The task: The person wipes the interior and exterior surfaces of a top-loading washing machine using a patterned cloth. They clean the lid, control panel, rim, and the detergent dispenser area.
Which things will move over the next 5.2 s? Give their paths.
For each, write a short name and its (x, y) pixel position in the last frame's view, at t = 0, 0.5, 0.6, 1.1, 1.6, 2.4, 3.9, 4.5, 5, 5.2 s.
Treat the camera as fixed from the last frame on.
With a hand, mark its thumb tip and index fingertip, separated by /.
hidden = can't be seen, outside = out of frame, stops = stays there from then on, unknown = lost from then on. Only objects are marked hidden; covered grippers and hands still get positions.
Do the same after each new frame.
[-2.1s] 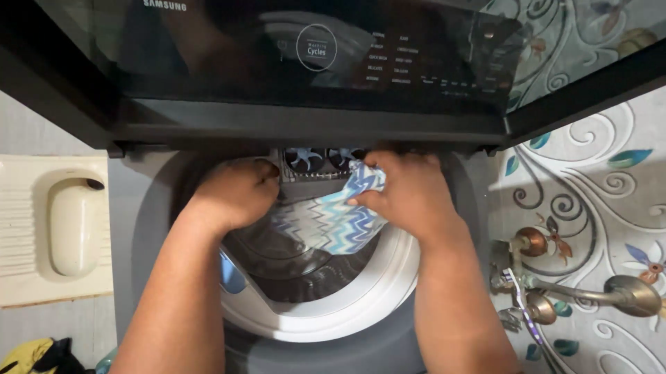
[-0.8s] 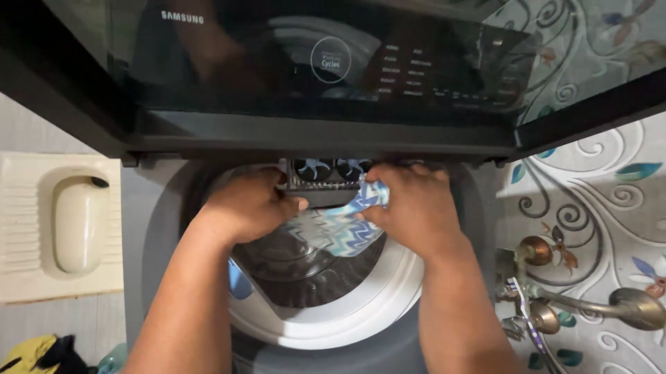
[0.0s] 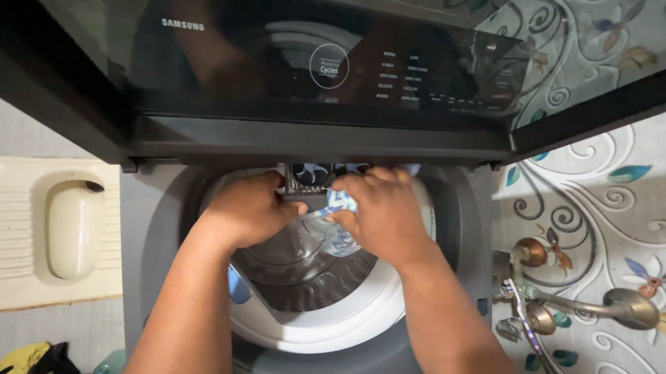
blue and white zigzag cloth: (340, 221) (317, 217) (314, 215) (312, 212) (331, 221) (320, 211) (308, 196) (305, 199) (328, 229) (325, 224)
right hand: (333, 219)/(340, 189) (312, 228)/(301, 189) (315, 228)/(300, 191) (319, 222)/(297, 191) (332, 222)/(331, 189) (307, 211)/(313, 183) (287, 209)/(304, 173) (295, 203)/(304, 167) (337, 177)/(335, 170) (328, 185)/(335, 172)

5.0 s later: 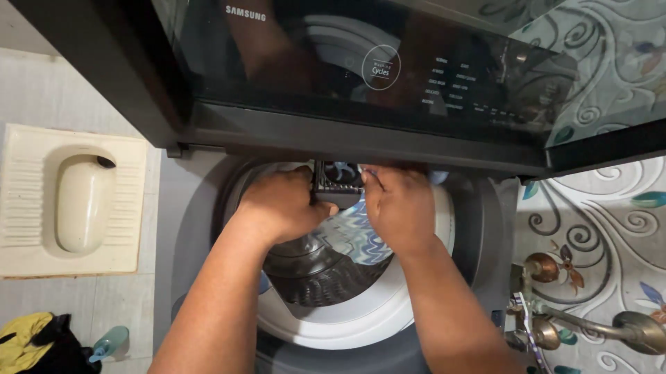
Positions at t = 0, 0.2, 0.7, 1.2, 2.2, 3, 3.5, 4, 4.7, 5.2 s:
blue and white zigzag cloth: (355, 229) (352, 223) (346, 223) (346, 209) (389, 224) (369, 232) (368, 229) (377, 220) (374, 216) (365, 220)
right hand: (368, 177)/(367, 170) (358, 184)/(367, 171) (329, 197)/(348, 159) (328, 204)/(345, 168) (396, 186)/(408, 178) (377, 180)/(371, 169) (385, 192)/(381, 179) (377, 214)/(397, 167) (359, 220)/(380, 177) (347, 202)/(376, 165)

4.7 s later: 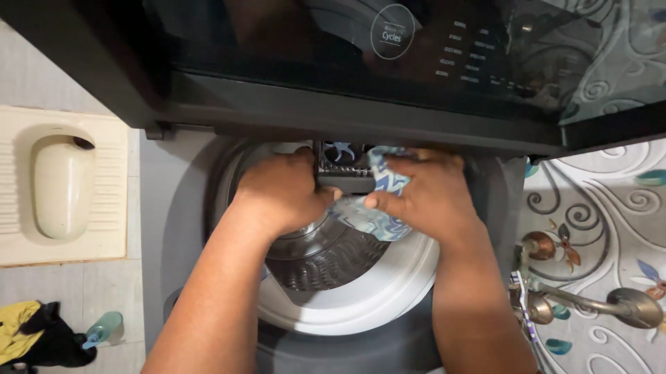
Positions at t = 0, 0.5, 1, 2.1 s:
right hand: (363, 205)/(385, 159) (351, 186)/(381, 145) (369, 192)/(396, 168) (363, 190)/(387, 168)

